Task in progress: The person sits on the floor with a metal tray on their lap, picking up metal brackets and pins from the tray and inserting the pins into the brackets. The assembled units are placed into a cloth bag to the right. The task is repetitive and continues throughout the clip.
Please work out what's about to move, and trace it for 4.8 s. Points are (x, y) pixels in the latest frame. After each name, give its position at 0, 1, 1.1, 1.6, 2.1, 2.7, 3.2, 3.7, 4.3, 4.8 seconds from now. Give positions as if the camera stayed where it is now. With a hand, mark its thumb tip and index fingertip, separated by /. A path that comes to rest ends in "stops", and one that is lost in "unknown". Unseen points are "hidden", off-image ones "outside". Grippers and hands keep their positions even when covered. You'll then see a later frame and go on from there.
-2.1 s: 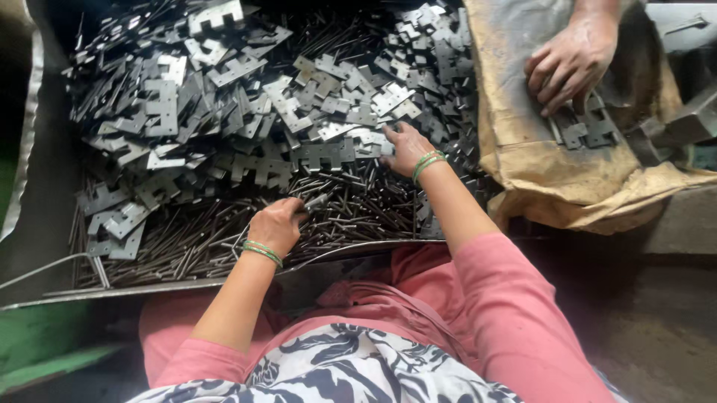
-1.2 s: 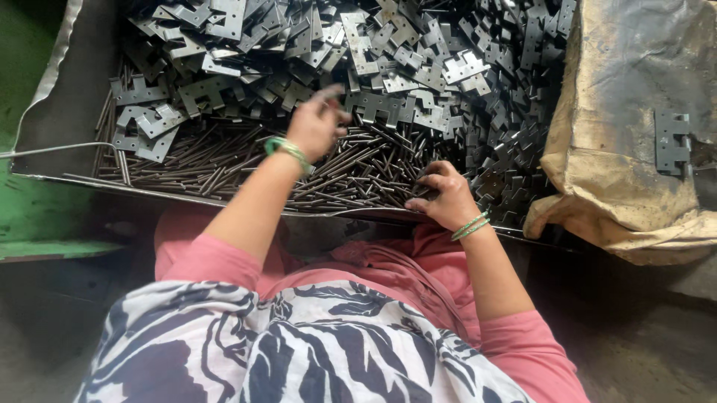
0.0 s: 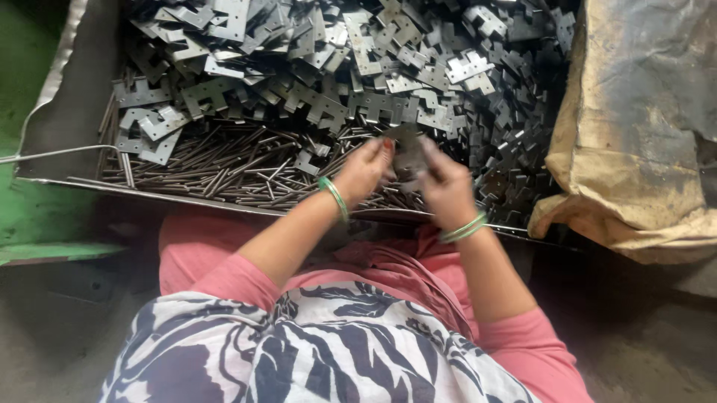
U-shaped metal wire tool: (62, 151) (62, 151) (62, 151) (62, 151) (62, 151) (62, 151) (62, 151) (62, 151) (62, 151) (32, 108)
notched steel hinge leaf: (400, 151) (652, 140) (652, 140) (652, 140) hidden hidden hidden hidden hidden hidden
notched steel hinge leaf: (410, 154) (663, 147) (663, 147) (663, 147) hidden hidden hidden hidden hidden hidden
notched steel hinge leaf: hidden (281, 107) (281, 111) (381, 148) (340, 152) (451, 181) (645, 118) hidden hidden hidden
notched steel hinge leaf: hidden (435, 111) (440, 112) (453, 176) (459, 163) (463, 182) (655, 122) hidden hidden hidden
left hand: (386, 142)/(382, 138) (259, 94)/(265, 91) (265, 82)/(275, 74) (372, 145)/(373, 143) (347, 126)/(359, 120) (407, 184)/(418, 177) (306, 188)/(299, 165) (320, 166)/(305, 141) (42, 123)/outside (58, 72)/(74, 86)
right hand: (424, 175)/(424, 140) (457, 132)/(442, 103) (460, 135)/(448, 109) (474, 191)/(471, 171) (466, 189)/(467, 165) (475, 199)/(475, 172) (629, 141)/(639, 111) (448, 173)/(450, 158) (474, 154)/(476, 147) (470, 152)/(471, 141)

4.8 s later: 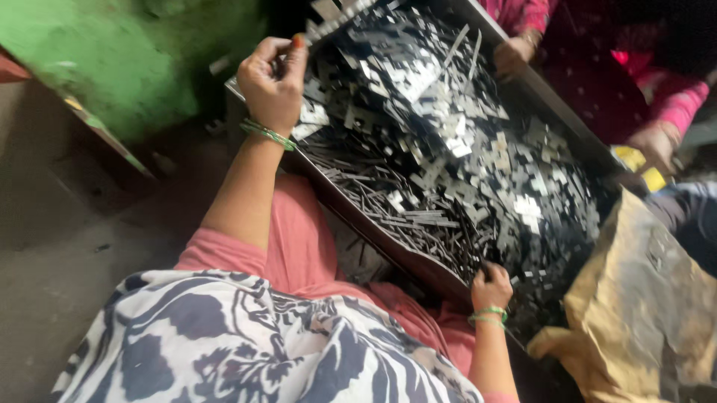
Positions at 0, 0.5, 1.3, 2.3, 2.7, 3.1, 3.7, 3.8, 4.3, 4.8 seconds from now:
U-shaped metal wire tool: (294, 54) (492, 241) (462, 80) (437, 141) (427, 223) (433, 119) (420, 179) (425, 181) (590, 253) (600, 261)
left hand: (304, 43)/(299, 55) (456, 320)/(451, 299) (362, 136)/(350, 111) (367, 148)/(346, 112) (367, 157)/(350, 120) (370, 164)/(350, 128) (345, 148)/(330, 125) (342, 148)/(330, 126) (334, 155)/(327, 139) (337, 156)/(334, 148)
right hand: (482, 268)/(486, 260) (507, 253)/(458, 220) (445, 114)/(469, 97) (449, 190)/(468, 149) (439, 267)/(461, 220) (427, 157)/(459, 126) (431, 228)/(457, 176) (440, 237)/(465, 186) (551, 256)/(610, 267) (568, 268)/(631, 275)

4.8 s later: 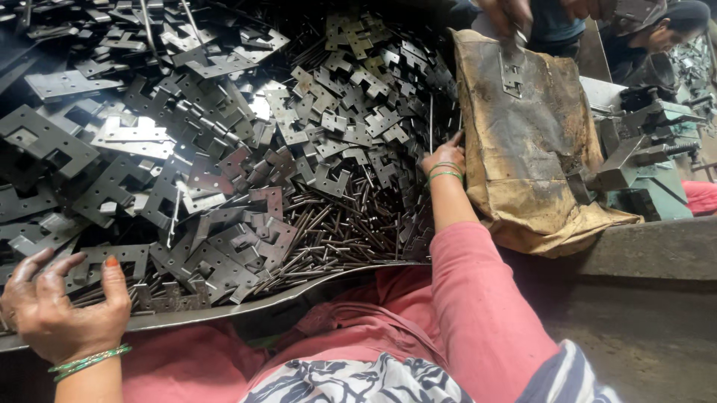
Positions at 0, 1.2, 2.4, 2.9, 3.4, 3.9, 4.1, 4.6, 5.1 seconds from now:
U-shaped metal wire tool: (441, 129) (455, 173) (407, 212) (417, 254) (424, 215) (258, 139) (169, 111) (133, 138) (133, 138)
left hand: (99, 280)/(81, 280) (103, 291)/(101, 291) unknown
right hand: (423, 158)/(468, 132) (436, 203)/(472, 182) (393, 249)/(402, 237) (413, 309)/(433, 271) (423, 272)/(435, 243) (285, 201)/(307, 144) (201, 175)/(235, 78) (337, 244)/(348, 211) (338, 232)/(348, 213)

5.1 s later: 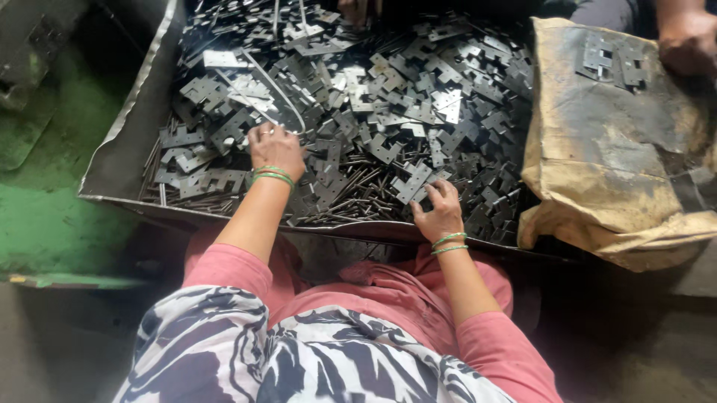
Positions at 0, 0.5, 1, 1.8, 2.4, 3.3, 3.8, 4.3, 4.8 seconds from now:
notched steel hinge leaf: hidden (356, 136) (343, 130) (349, 181) (625, 110) (568, 126) (568, 126) (568, 126) hidden
notched steel hinge leaf: hidden (439, 180) (430, 199) (421, 179) (636, 110) (587, 132) (587, 132) (587, 132) hidden
notched steel hinge leaf: hidden hidden hidden hidden hidden (300, 146) (363, 174) (348, 146) (348, 219)
notched steel hinge leaf: hidden hidden hidden hidden hidden (420, 172) (438, 174) (435, 191) (422, 181)
left hand: (300, 148)/(289, 136) (320, 147)/(321, 139) (350, 145)/(359, 135) (369, 171)/(383, 170) (321, 162)/(312, 138) (300, 122)/(323, 120) (359, 186)/(353, 173) (354, 148)/(357, 146) (351, 205)/(365, 196)
right hand: (413, 203)/(425, 186) (411, 198)/(421, 191) (433, 213)/(435, 187) (427, 205)/(436, 176) (612, 148)/(629, 117) (411, 188)/(418, 159) (459, 181)/(461, 176) (435, 212)/(439, 179) (440, 222)/(426, 207)

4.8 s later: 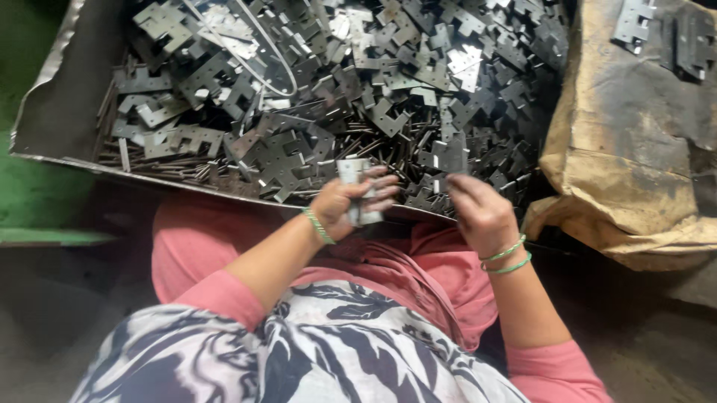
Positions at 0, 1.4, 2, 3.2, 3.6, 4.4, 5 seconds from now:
notched steel hinge leaf: (358, 190) (659, 139) stops
notched steel hinge leaf: (453, 159) (677, 149) (677, 149) (677, 149) hidden hidden hidden
notched steel hinge leaf: hidden (347, 113) (387, 169) (400, 157) (684, 100) (680, 148) (680, 148)
notched steel hinge leaf: hidden (442, 159) (440, 161) (409, 163) (696, 105) (692, 154) (692, 154)
notched steel hinge leaf: hidden hidden hidden hidden hidden (315, 109) (367, 174)
left hand: (367, 177)/(381, 167) (336, 104)/(342, 97) (378, 171)/(376, 169) (404, 163)/(404, 158) (330, 156)/(330, 135) (314, 72)/(316, 51) (353, 183)/(355, 173)
right hand: (464, 205)/(452, 189) (449, 172)/(455, 138) (451, 178)/(436, 155) (416, 196)/(413, 157) (649, 131)/(681, 105) (453, 187)/(472, 145) (457, 200)/(464, 160)

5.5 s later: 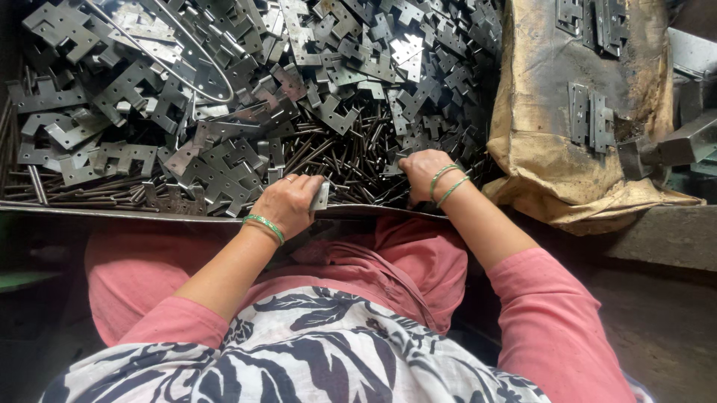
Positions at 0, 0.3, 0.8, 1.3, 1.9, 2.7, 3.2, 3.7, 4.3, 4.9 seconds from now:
notched steel hinge leaf: (319, 196) (319, 193) (308, 181) (321, 185) (317, 177) (330, 164) (267, 153) (382, 155) (551, 95) (554, 109)
bunch of steel hinge leaves: (399, 166) (405, 154) (399, 174) (409, 124) (368, 178) stops
notched steel hinge leaf: hidden hidden hidden hidden (391, 164) (400, 133) (389, 161) (394, 154) (564, 103) (568, 113)
notched steel hinge leaf: hidden hidden hidden hidden hidden hidden hidden hidden (253, 81) (317, 148)
left hand: (311, 203)/(320, 180) (311, 203)/(318, 177) (303, 192)/(308, 166) (305, 184)/(310, 176) (304, 185)/(309, 173) (334, 176)/(333, 160) (276, 125)/(282, 116) (382, 158)/(371, 132) (265, 80)/(264, 73) (314, 161)/(304, 143)
right hand: (413, 204)/(410, 172) (408, 194)/(405, 176) (417, 181)/(408, 152) (418, 146)/(416, 116) (387, 195)/(391, 154) (413, 137)/(422, 124) (404, 158)/(401, 147) (405, 166)/(403, 136) (510, 111)/(522, 84) (395, 168)/(383, 142)

